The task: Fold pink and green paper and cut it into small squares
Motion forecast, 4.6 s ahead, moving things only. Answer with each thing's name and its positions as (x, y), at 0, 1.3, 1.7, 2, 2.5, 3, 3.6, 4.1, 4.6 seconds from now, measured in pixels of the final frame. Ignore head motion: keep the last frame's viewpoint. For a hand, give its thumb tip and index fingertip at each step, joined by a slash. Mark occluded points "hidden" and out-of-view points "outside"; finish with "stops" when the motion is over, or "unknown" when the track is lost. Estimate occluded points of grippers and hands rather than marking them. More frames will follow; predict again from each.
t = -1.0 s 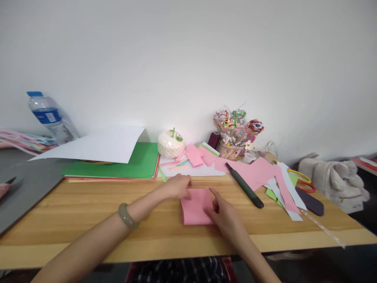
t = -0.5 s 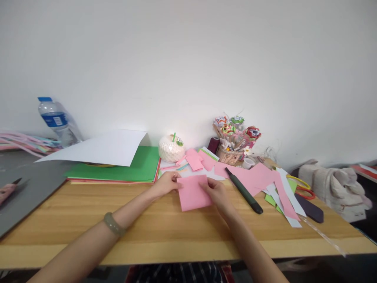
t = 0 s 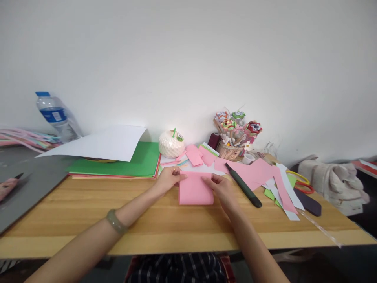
pink paper sheet: (196, 189) (198, 187) (198, 186) (198, 186) (198, 186) (198, 186) (199, 186) (198, 186) (194, 204)
left hand: (191, 177)/(179, 178) (190, 174)/(185, 175) (190, 173)/(185, 176) (189, 173)/(185, 176) (190, 175)/(186, 173) (190, 174)/(186, 174) (190, 173)/(186, 174) (188, 180)/(186, 179) (180, 214)/(182, 217)
right hand: (204, 176)/(202, 176) (209, 175)/(206, 174) (210, 175)/(207, 173) (210, 175)/(207, 176) (209, 175)/(208, 179) (209, 175)/(209, 179) (210, 175)/(207, 176) (212, 184)/(210, 186) (214, 219)/(203, 221)

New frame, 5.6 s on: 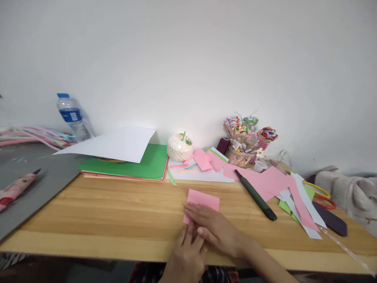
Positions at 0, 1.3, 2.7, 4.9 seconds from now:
pink paper sheet: (202, 205) (191, 210) (193, 205) (192, 203)
left hand: (208, 254)/(207, 238) (190, 202)/(196, 206) (206, 234)/(209, 198) (200, 213)/(207, 194)
right hand: (196, 234)/(183, 213) (202, 251)/(199, 214) (249, 207)/(248, 193) unknown

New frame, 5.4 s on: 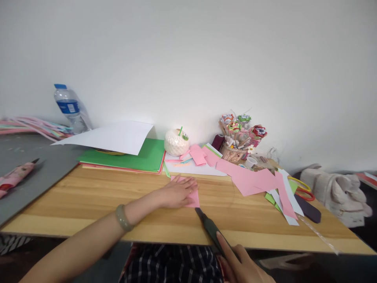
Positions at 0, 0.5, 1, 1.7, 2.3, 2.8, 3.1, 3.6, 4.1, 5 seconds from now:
pink paper sheet: (187, 193) (186, 193) (187, 192) (189, 192) (189, 193) (190, 200) (188, 209) (190, 218) (196, 211) (198, 199)
pink paper square: hidden hidden hidden hidden hidden hidden hidden hidden (179, 207) (169, 172)
dark green utility knife: (217, 237) (216, 226) (215, 217) (211, 198) (243, 181) (246, 187) stops
left hand: (194, 202)/(200, 186) (194, 201)/(197, 183) (195, 201)/(196, 181) (196, 202)/(194, 180) (192, 193)/(195, 180) (181, 174)/(184, 174) (179, 194)/(185, 191) (196, 192)/(195, 198) (191, 194)/(189, 189) (189, 221)/(188, 207)

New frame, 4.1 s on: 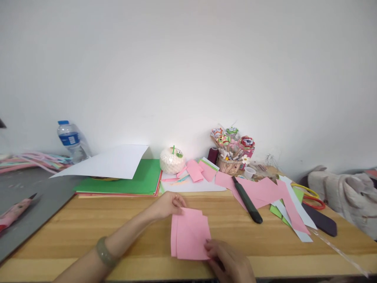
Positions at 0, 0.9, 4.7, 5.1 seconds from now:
pink paper sheet: (193, 235) (194, 220) (193, 219) (192, 219)
pink paper square: (177, 232) (164, 192) stops
left hand: (187, 216)/(185, 209) (185, 248)/(185, 231) (178, 213)/(183, 217) (179, 213)/(184, 218)
right hand: (210, 255)/(210, 257) (209, 229)/(204, 230) unknown

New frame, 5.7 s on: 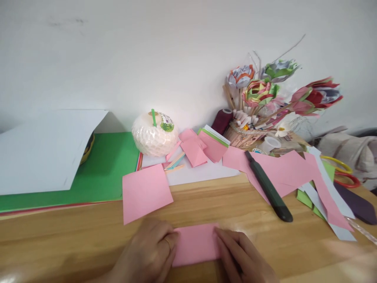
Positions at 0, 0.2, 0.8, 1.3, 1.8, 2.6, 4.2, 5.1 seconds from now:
pink paper sheet: (196, 244) (197, 245) (201, 247) (200, 251) (197, 253) (168, 238) (187, 228) (189, 228)
left hand: (173, 237)/(179, 244) (173, 237)/(174, 244) (190, 256)/(193, 243) (189, 261)/(192, 252) outside/(190, 278) (183, 280)/(184, 274) (184, 237)/(192, 219) (186, 247)/(194, 214)
right hand: (223, 245)/(213, 229) (223, 244)/(213, 227) outside/(193, 250) outside/(219, 277) outside/(216, 264) (277, 203)/(283, 189) unknown

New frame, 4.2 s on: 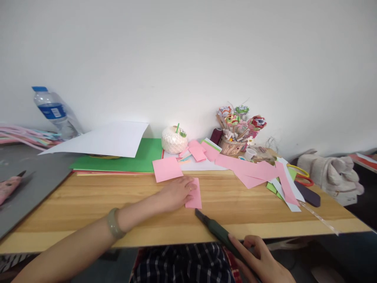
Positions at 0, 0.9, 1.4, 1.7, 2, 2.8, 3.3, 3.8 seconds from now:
pink paper sheet: (193, 193) (194, 193) (194, 193) (194, 194) (193, 194) (199, 152) stops
pink paper square: (167, 169) (167, 169) (167, 169) (167, 169) (167, 169) (167, 169) (168, 170) (200, 206)
dark green utility knife: hidden hidden (222, 220) (217, 204) (220, 195) (250, 188) (254, 174) (252, 179)
left hand: (191, 196)/(196, 189) (192, 201)/(197, 186) (193, 201)/(196, 184) (193, 200)/(194, 181) (194, 204)/(196, 187) (201, 167)/(203, 150) (156, 181)/(166, 173) (188, 217)/(189, 213)

